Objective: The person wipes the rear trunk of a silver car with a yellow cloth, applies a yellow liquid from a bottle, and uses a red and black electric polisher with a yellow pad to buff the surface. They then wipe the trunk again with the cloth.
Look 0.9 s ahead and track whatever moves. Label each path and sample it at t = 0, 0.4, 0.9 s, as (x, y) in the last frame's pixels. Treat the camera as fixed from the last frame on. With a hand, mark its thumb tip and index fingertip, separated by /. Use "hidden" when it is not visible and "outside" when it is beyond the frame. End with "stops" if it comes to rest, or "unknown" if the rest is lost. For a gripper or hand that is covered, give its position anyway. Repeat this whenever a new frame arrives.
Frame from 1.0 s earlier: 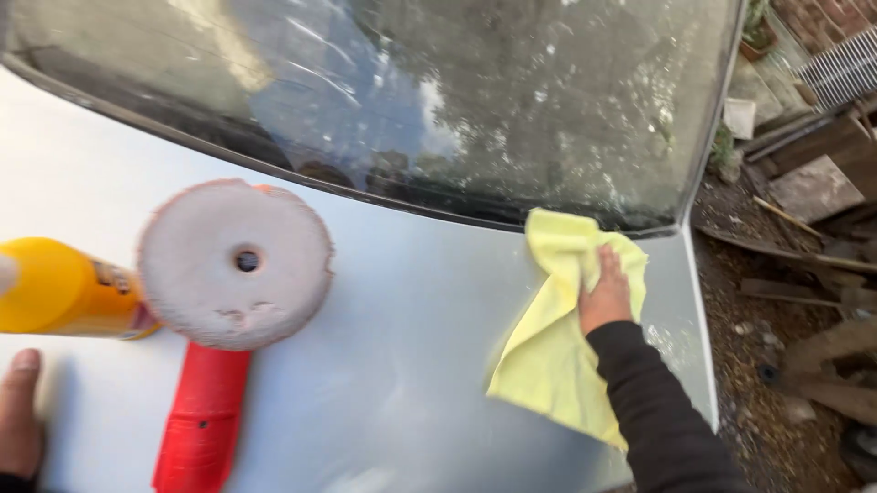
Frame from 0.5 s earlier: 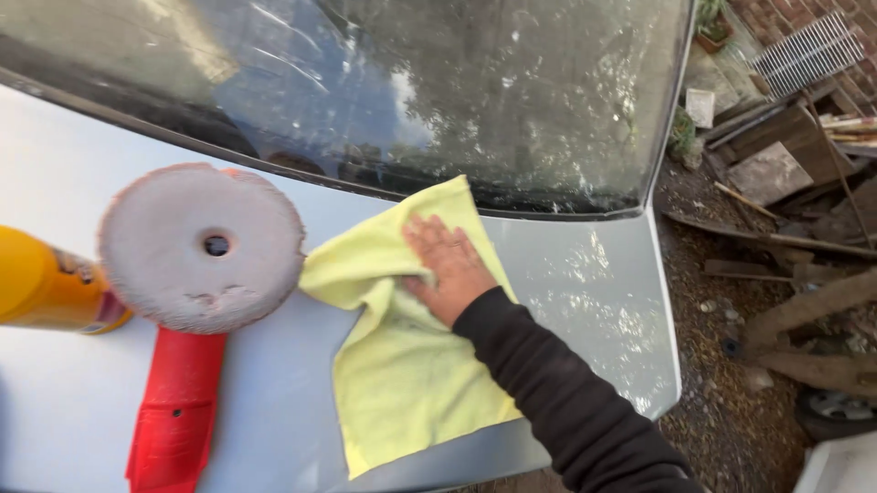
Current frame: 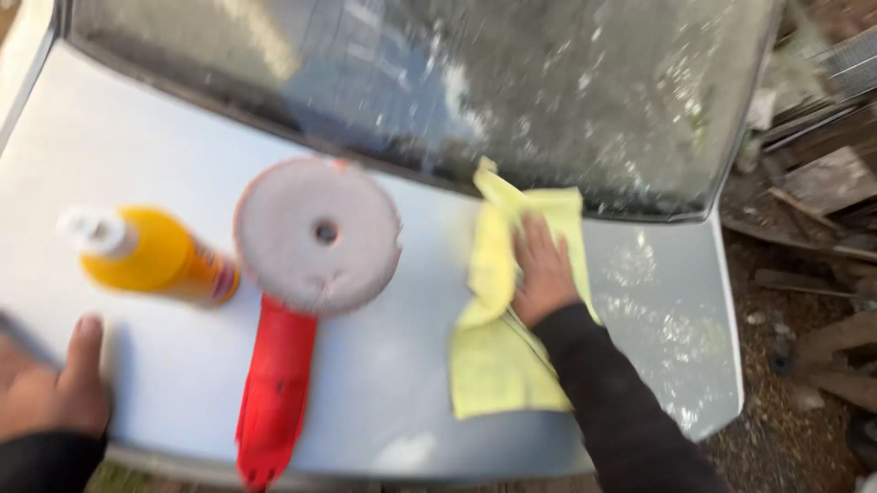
yellow cloth: (518, 304) (448, 434) (440, 324)
left hand: (93, 312)/(21, 310) (106, 319)/(5, 319) (89, 317)/outside
right hand: (515, 261)/(528, 212) (457, 431)/(432, 373) (415, 339)/(417, 281)

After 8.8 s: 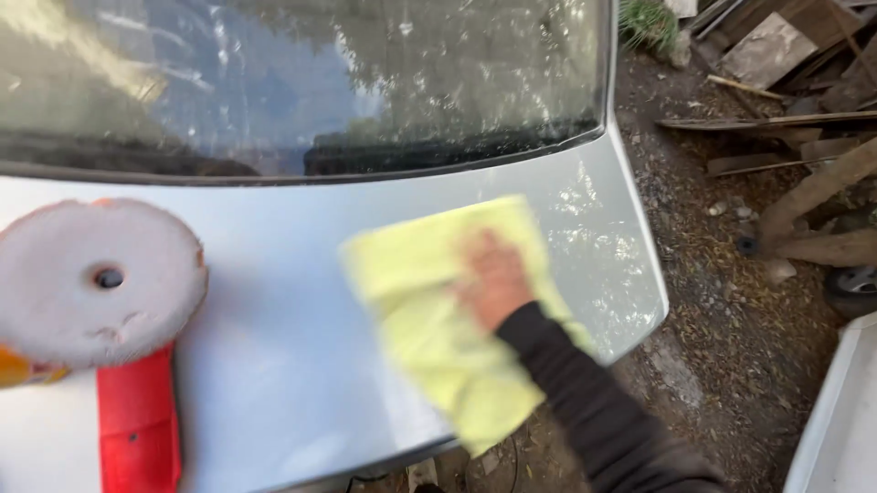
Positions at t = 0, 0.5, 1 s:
yellow cloth: (452, 315) (344, 375) (573, 325)
right hand: (464, 298)/(460, 273) (391, 320)/(352, 312) (572, 319)/(590, 288)

